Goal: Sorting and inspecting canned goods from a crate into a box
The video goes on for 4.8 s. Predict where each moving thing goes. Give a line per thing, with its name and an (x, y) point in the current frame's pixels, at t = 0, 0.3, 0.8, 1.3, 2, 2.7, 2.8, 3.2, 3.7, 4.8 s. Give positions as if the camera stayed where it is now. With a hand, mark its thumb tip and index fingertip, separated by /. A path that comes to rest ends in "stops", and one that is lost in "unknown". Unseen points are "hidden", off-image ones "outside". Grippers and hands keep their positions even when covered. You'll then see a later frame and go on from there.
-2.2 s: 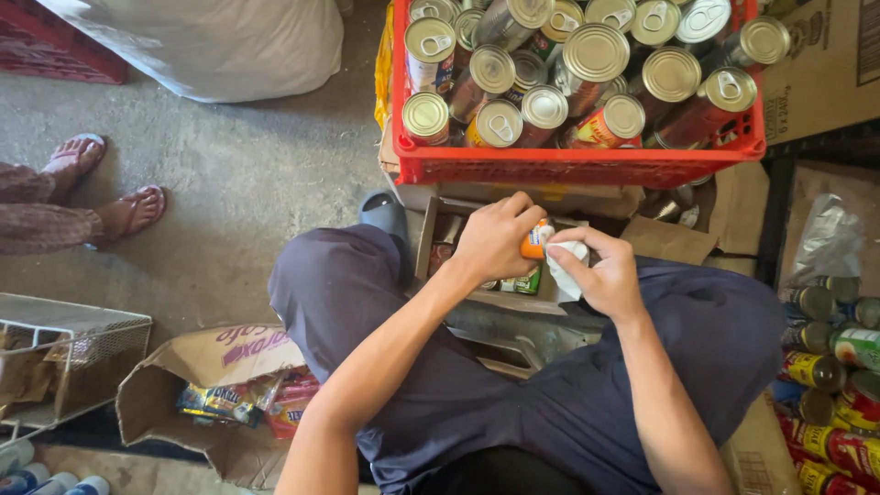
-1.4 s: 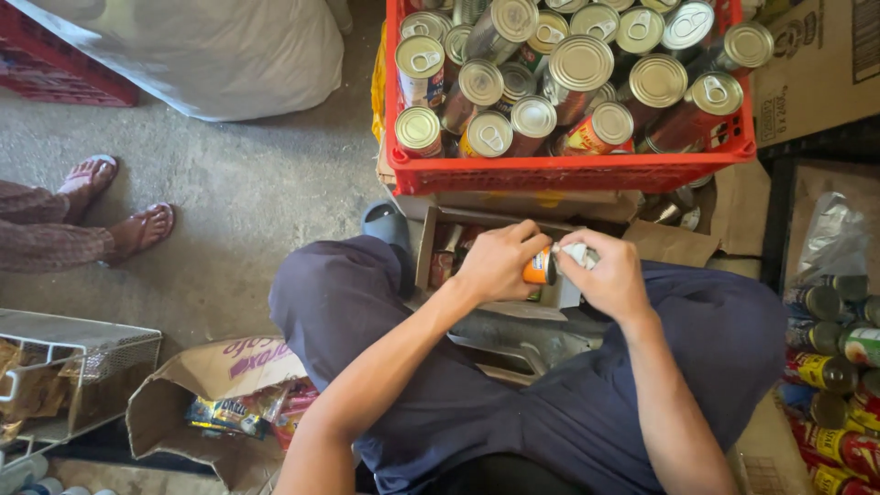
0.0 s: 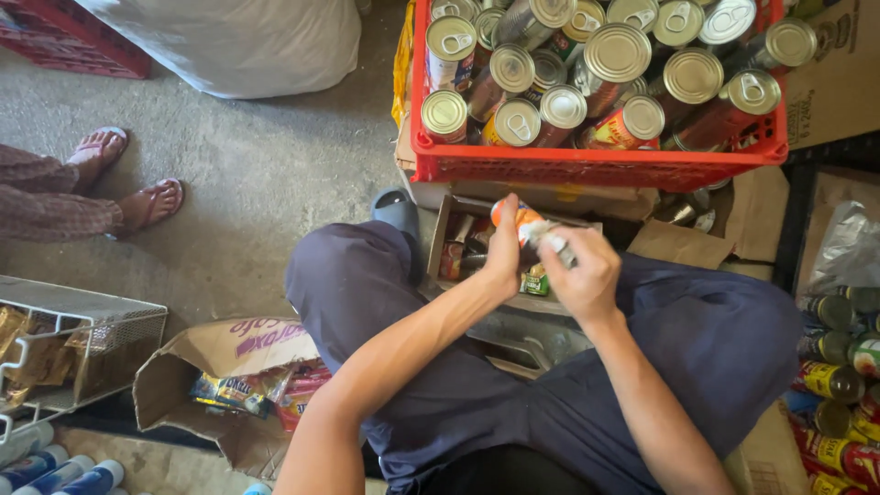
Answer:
small orange-labelled can: (520, 224) (519, 229) (522, 226) (529, 221) (544, 221) (535, 228) (535, 228) (549, 224) (547, 248) (550, 250)
crumpled white wiping cloth: (555, 246) (556, 258) (561, 255) (576, 261) (580, 220) (566, 250) (552, 255) (608, 216) (577, 265) (541, 292)
left hand: (515, 193)/(529, 221) (516, 196)/(524, 227) (518, 194)/(522, 225) (537, 190)/(539, 216) (564, 221)/(552, 226) (548, 205)/(540, 212) (546, 202)/(542, 208) (567, 254)/(563, 206) (547, 264)/(567, 225) (555, 209)/(559, 231)
right hand: (545, 239)/(548, 239) (543, 260)/(554, 255) (548, 256)/(559, 252) (567, 272)/(568, 258) (573, 226)/(576, 214) (550, 252)/(550, 239) (539, 261)/(539, 250) (606, 224)/(614, 213) (557, 259)/(568, 253) (549, 265)/(534, 270)

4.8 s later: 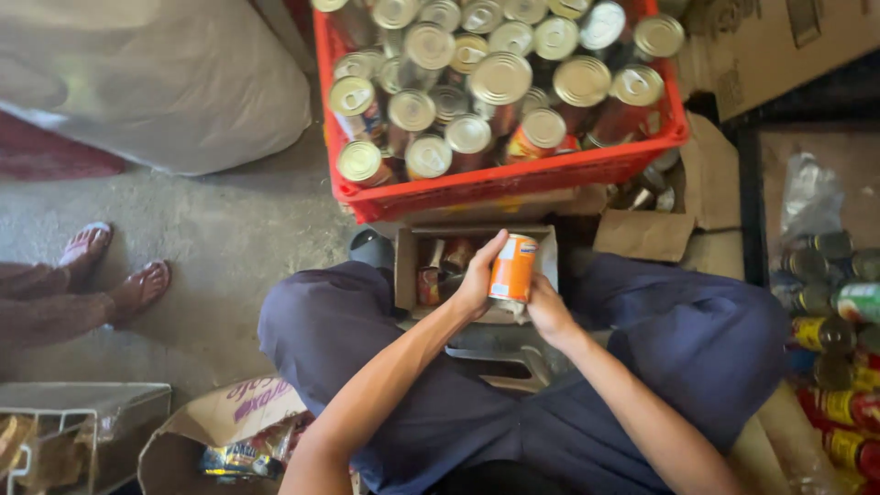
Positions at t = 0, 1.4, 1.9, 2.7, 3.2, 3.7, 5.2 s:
small orange-labelled can: hidden hidden hidden hidden hidden (499, 280) (474, 252)
crumpled white wiping cloth: (516, 309) (521, 278) (509, 283) (503, 292) (520, 284) (552, 270) (480, 266)
small open cardboard box of cans: (474, 274) (474, 274) (474, 274) (466, 297) (478, 286) stops
left hand: (505, 230)/(516, 249) (538, 261)/(523, 270) (501, 244)/(505, 248) (465, 296)/(449, 281) (469, 285)/(451, 264) (512, 268)/(518, 270) (457, 223)/(484, 234)
right hand: (518, 282)/(504, 289) (652, 210)/(619, 215) (518, 269)/(515, 250) (489, 321)/(506, 312) (485, 311)/(506, 305) (536, 262)/(518, 255) (482, 286)/(480, 279)

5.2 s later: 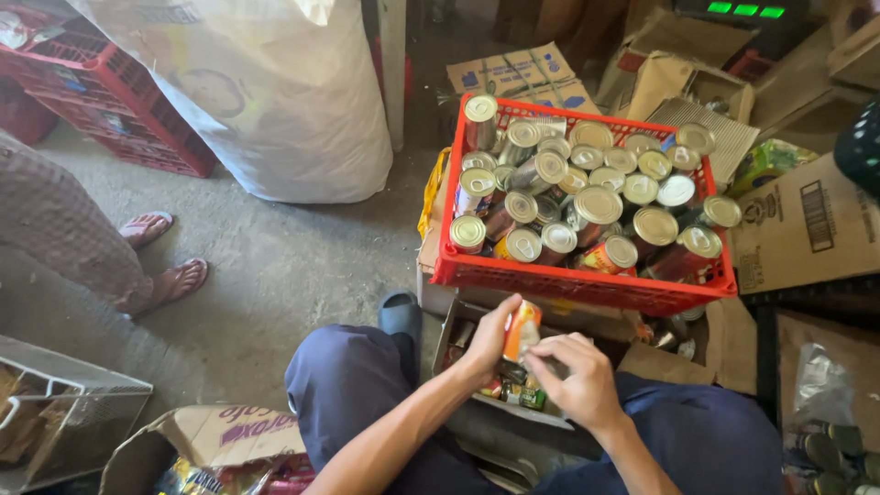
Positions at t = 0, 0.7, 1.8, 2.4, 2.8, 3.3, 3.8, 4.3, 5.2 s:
crumpled white wiping cloth: (533, 344) (546, 318) (550, 303) (562, 301) (550, 303) (542, 326) (520, 348) (512, 363) (528, 356)
right hand: (530, 363)/(531, 356) (544, 335)/(545, 338) (553, 319)/(555, 317) (564, 316)/(564, 314) (544, 320)/(546, 316) (536, 340)/(534, 337) (511, 361)/(517, 354) (507, 374)/(504, 368) (517, 361)/(518, 356)

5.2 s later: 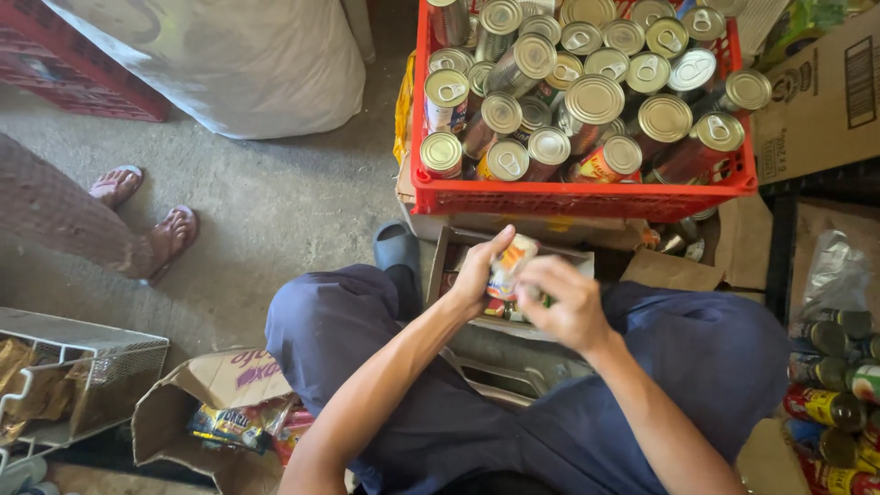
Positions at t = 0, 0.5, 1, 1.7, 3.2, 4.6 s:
small orange-labelled can: (510, 264) (532, 261) (534, 278) (526, 280) (514, 250) (660, 250)
crumpled white wiping cloth: (523, 281) (554, 231) (547, 260) (534, 280) (531, 279) (636, 297)
left hand: (510, 229)/(518, 254) (545, 291)/(540, 243) (541, 296)/(538, 261) (524, 289)/(527, 262) (493, 218)/(509, 244) (590, 276)/(567, 255)
right hand: (511, 287)/(512, 282) (569, 252)/(576, 236) (552, 265)/(559, 266) (537, 298)/(541, 294) (518, 281)/(526, 288) (660, 260)/(648, 271)

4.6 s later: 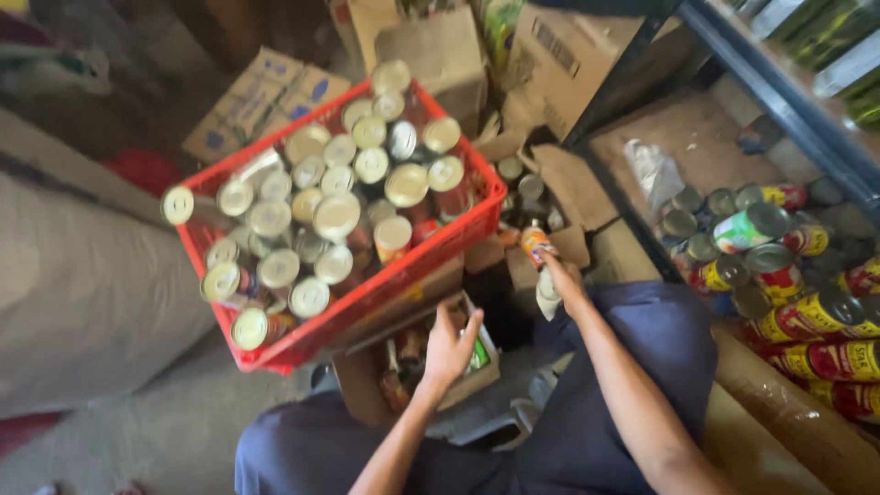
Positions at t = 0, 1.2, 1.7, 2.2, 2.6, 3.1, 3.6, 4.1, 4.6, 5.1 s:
unlabelled silver can: hidden hidden hidden hidden (447, 353) (422, 327) (412, 341) (416, 345) (412, 349) (418, 345)
crumpled white wiping cloth: (547, 293) (474, 357) (490, 350) (484, 349) (477, 331) (421, 285) (416, 317) (429, 334) (419, 333) (419, 323)
small open cardboard box of cans: (418, 363) (423, 383) (434, 374) (441, 374) (437, 365) stops
left hand: (479, 314)/(457, 306) (429, 371)/(409, 356) (425, 378)/(400, 361) (425, 378)/(402, 361) (452, 381)/(436, 344) (405, 299)/(427, 297) (366, 319)/(398, 311) (360, 317)/(390, 313) (359, 321)/(396, 317) (384, 314)/(428, 320)
right hand: (539, 254)/(542, 266) (476, 369)/(476, 351) (488, 359)/(505, 352) (474, 356)/(498, 350) (474, 355)/(454, 329) (430, 303)/(419, 292) (425, 359)/(400, 334) (427, 348)/(423, 346) (419, 340)/(420, 344) (424, 335)/(423, 334)

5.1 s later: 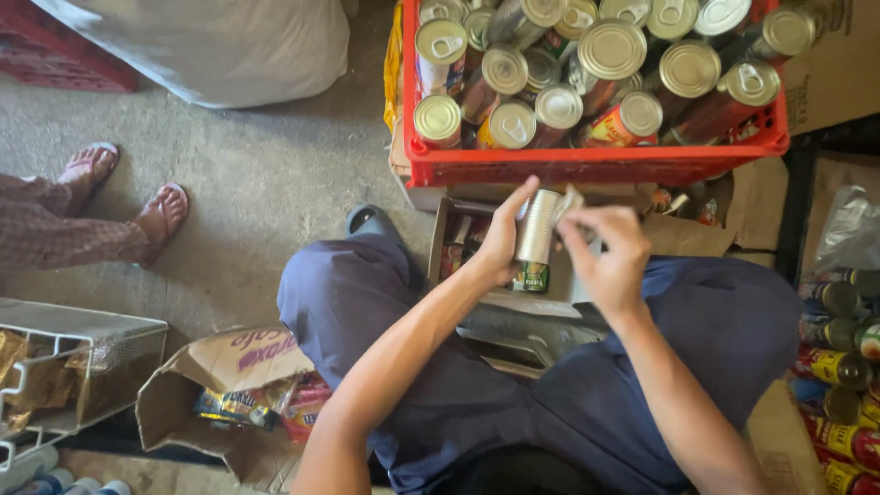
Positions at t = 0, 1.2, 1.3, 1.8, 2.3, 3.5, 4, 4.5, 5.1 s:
unlabelled silver can: (538, 227) (536, 229) (534, 224) (530, 225) (553, 237) (544, 239) (537, 230) (541, 228) (539, 236)
crumpled white wiping cloth: (569, 208) (569, 206) (548, 236) (549, 233) (577, 219) (572, 233) (609, 204) (551, 235) (563, 212)
left hand: (531, 176)/(559, 210) (545, 187)/(547, 214) (532, 181)/(538, 211) (530, 186)/(535, 200) (568, 269)/(561, 223) (540, 258)/(551, 220) (563, 211)/(553, 220) (551, 188)/(556, 215) (547, 194)/(551, 219)
right hand: (563, 222)/(566, 221) (555, 218)/(557, 213) (529, 255)/(527, 252) (529, 257)/(529, 249) (578, 239)/(578, 236) (572, 231)/(579, 231) (614, 203)/(621, 194) (535, 249)/(534, 243) (562, 218)/(565, 211)

